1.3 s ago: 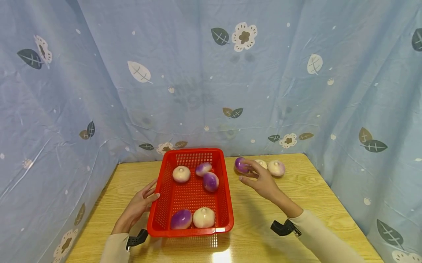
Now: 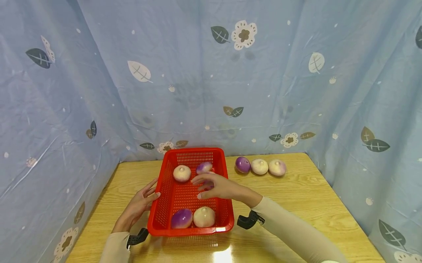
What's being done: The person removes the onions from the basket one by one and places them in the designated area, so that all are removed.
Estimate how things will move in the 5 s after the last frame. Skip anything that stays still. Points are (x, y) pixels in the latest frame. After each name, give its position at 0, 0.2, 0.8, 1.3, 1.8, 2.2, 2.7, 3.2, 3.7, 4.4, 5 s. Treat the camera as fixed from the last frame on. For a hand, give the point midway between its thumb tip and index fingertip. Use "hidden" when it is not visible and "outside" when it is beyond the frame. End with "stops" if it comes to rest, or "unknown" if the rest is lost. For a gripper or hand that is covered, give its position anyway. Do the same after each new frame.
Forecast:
large white onion with purple base: (204, 217) (204, 217) (204, 217) (204, 217) (203, 217) (202, 214) (200, 209) (202, 204) (208, 198) (228, 187) (242, 182)
right hand: (195, 192) (191, 195) (186, 207) (193, 215) (196, 220) (196, 216) (195, 210) (196, 204) (203, 197) (226, 184) (241, 178)

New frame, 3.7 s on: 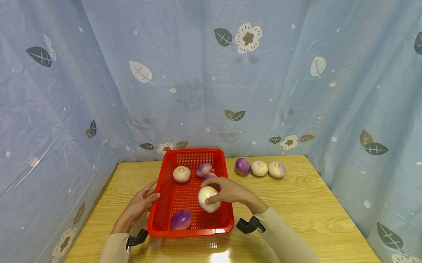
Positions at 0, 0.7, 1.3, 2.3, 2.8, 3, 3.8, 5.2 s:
large white onion with purple base: (209, 199) (229, 188) (243, 183) (246, 184) (245, 184) stops
right hand: (204, 198) (227, 185) (241, 179) (245, 178) (245, 178) (245, 179) (246, 179) (238, 169)

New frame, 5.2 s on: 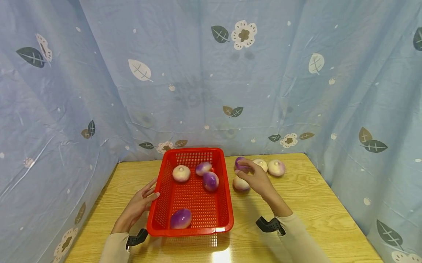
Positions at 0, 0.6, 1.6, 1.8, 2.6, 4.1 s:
right hand: (238, 168) (220, 175) (192, 190) (188, 193) (180, 204) (177, 215)

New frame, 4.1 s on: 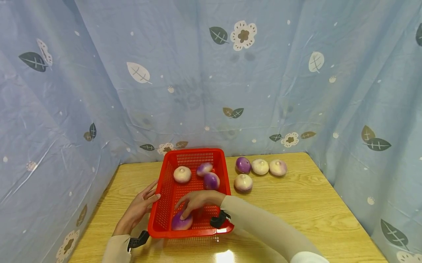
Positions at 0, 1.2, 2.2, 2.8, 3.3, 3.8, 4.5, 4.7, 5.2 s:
large purple onion: (182, 221) (180, 215) (191, 203) (206, 194) (216, 189) (227, 186) (242, 184) (248, 184) (259, 183)
right hand: (179, 217) (178, 213) (192, 201) (208, 192) (219, 188) (232, 184) (248, 183) (252, 182) (264, 182)

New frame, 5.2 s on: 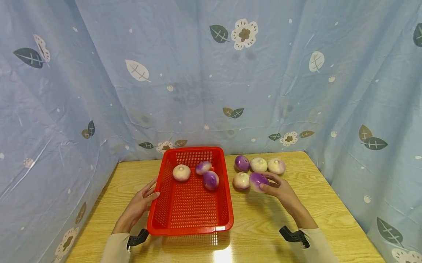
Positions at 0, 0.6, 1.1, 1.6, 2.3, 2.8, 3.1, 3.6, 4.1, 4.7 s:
large purple onion: (260, 183) (266, 182) (265, 184) (263, 183) (269, 184) stops
right hand: (263, 181) (269, 179) (267, 180) (264, 178) (269, 172) (261, 168) (252, 166) (234, 167) (216, 171) (205, 170)

